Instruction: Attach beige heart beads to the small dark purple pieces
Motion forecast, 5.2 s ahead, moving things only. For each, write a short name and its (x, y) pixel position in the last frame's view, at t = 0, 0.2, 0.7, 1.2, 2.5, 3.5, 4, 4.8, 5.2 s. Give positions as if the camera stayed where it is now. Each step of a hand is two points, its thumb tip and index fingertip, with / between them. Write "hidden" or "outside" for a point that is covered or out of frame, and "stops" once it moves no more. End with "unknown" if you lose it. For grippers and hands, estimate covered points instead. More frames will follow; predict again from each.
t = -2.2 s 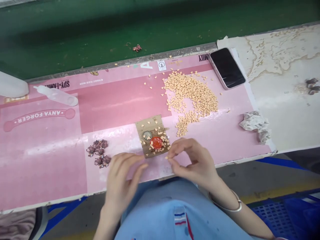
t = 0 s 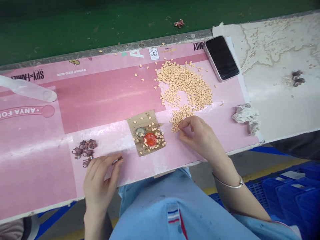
small dark purple piece: (117, 161) (123, 164) hidden hidden (120, 170) (129, 174) (108, 124) (110, 26) (110, 26)
beige heart bead: hidden (179, 130) (151, 168) (149, 167) (155, 145) (141, 167) hidden hidden hidden
left hand: (118, 159)/(122, 158) (122, 163)/(127, 161) (146, 166)/(153, 171) (144, 166)/(152, 171) (134, 164)/(130, 156) (137, 165)/(132, 161) (110, 118)/(101, 113) (89, 71)/(79, 65) (73, 158)/(72, 152)
right hand: (184, 131)/(184, 131) (183, 132)/(186, 131) (156, 164)/(166, 177) (153, 165)/(161, 175) (159, 144)/(172, 160) (145, 167)/(151, 185) (189, 130)/(188, 127) (188, 125)/(186, 124) (187, 125)/(182, 129)

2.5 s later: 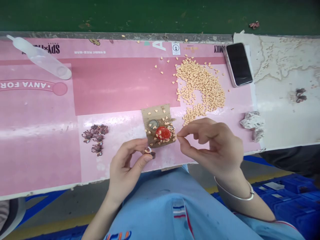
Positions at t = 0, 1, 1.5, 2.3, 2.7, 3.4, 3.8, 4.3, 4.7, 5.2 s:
small dark purple piece: (149, 152) (162, 156) (140, 105) (155, 3) stops
small dark purple piece: hidden hidden hidden (98, 147) (98, 147) (98, 147) (95, 149) (116, 147) (157, 150) (162, 153)
beige heart bead: (176, 135) (162, 154) hidden hidden hidden hidden hidden hidden hidden hidden
beige heart bead: hidden hidden hidden hidden hidden (187, 128) (170, 131) (173, 134) (170, 151) (166, 154)
left hand: (150, 152)/(149, 143) (158, 152)/(153, 148) (132, 102)/(122, 96) (113, 51)/(102, 43) (84, 140)/(83, 133) (98, 151)/(97, 146) (96, 152)/(92, 147) (119, 149)/(118, 142) (151, 151)/(157, 129) (156, 153)/(160, 133)
right hand: (179, 136)/(196, 150) (166, 156)/(174, 172) (206, 126)/(207, 123) (201, 123)/(199, 122) (199, 123)/(194, 126) (189, 129)/(192, 134) (174, 131)/(174, 141) (179, 135)/(182, 148) (173, 147)/(198, 161) (168, 152)/(191, 170)

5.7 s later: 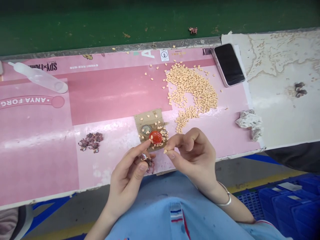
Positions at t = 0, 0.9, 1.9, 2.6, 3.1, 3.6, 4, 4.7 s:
small dark purple piece: (148, 161) (150, 164) hidden outside stops
small translucent glue bottle: (41, 78) (41, 78) (41, 78) (37, 82) (128, 139) (150, 145) (154, 147) (154, 142)
beige heart bead: (165, 152) (152, 159) hidden hidden hidden hidden hidden hidden
left hand: (145, 161)/(147, 143) (151, 161)/(154, 148) (108, 21)/(99, 15) (50, 80)/(30, 70) (111, 133)/(125, 126) (120, 134)/(142, 130) (122, 133)/(145, 131) (119, 130)/(147, 127)
right hand: (164, 151)/(189, 156) (161, 167)/(159, 181) unknown

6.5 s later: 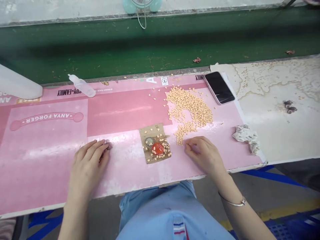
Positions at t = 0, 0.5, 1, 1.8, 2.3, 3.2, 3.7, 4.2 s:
small dark purple piece: (108, 146) (119, 148) (136, 164) (139, 162) (131, 161) (144, 165) (134, 101) (143, 68)
beige heart bead: hidden (185, 143) (160, 160) (162, 152) (160, 154) (150, 165) hidden hidden
left hand: (106, 151)/(110, 146) (114, 152)/(119, 148) (141, 164)/(145, 165) (143, 164)/(149, 159) (140, 164)/(138, 155) (149, 164)/(146, 162) (128, 106)/(123, 103) (117, 68)/(109, 58)
right hand: (189, 143)/(187, 147) (188, 144)/(192, 147) (163, 159)/(171, 165) (169, 151)/(165, 159) (167, 152)/(165, 161) (158, 176)/(154, 187) (200, 140)/(201, 140) (189, 134)/(188, 133)

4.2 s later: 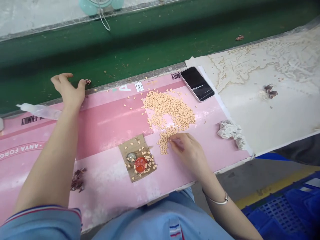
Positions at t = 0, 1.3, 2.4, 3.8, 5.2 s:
small dark purple piece: hidden hidden (60, 208) (103, 194) (93, 87)
beige heart bead: hidden (130, 198) (137, 176) hidden hidden
left hand: (85, 82)/(73, 73) (128, 195)/(136, 202) (88, 193)/(89, 186) (116, 196)/(123, 194) unknown
right hand: (173, 141)/(171, 141) (132, 199)/(137, 213) (141, 176)/(140, 189) (147, 173)/(148, 165) (183, 136)/(185, 134)

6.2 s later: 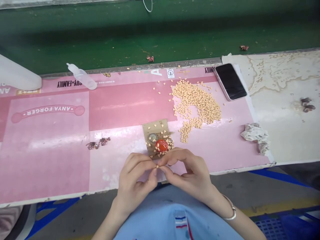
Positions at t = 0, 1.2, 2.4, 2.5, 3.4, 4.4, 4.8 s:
small dark purple piece: (105, 141) (99, 141) (144, 163) (149, 154) (133, 49) (151, 52) (151, 52)
beige heart bead: (158, 167) (163, 150) (147, 162) hidden hidden hidden hidden
beige heart bead: hidden hidden hidden hidden hidden (182, 146) (156, 164)
left hand: (152, 165)/(157, 170) (105, 140)/(106, 139) (144, 161)/(138, 159) (149, 154)/(143, 152) (124, 46)/(115, 45) (150, 154)/(155, 154) (153, 164)/(160, 170)
right hand: (162, 164)/(168, 170) (168, 151)/(166, 160) (154, 175)/(149, 185) (167, 164)/(165, 168) (213, 124)/(214, 123) (189, 143)/(196, 147) (162, 162)/(170, 171)

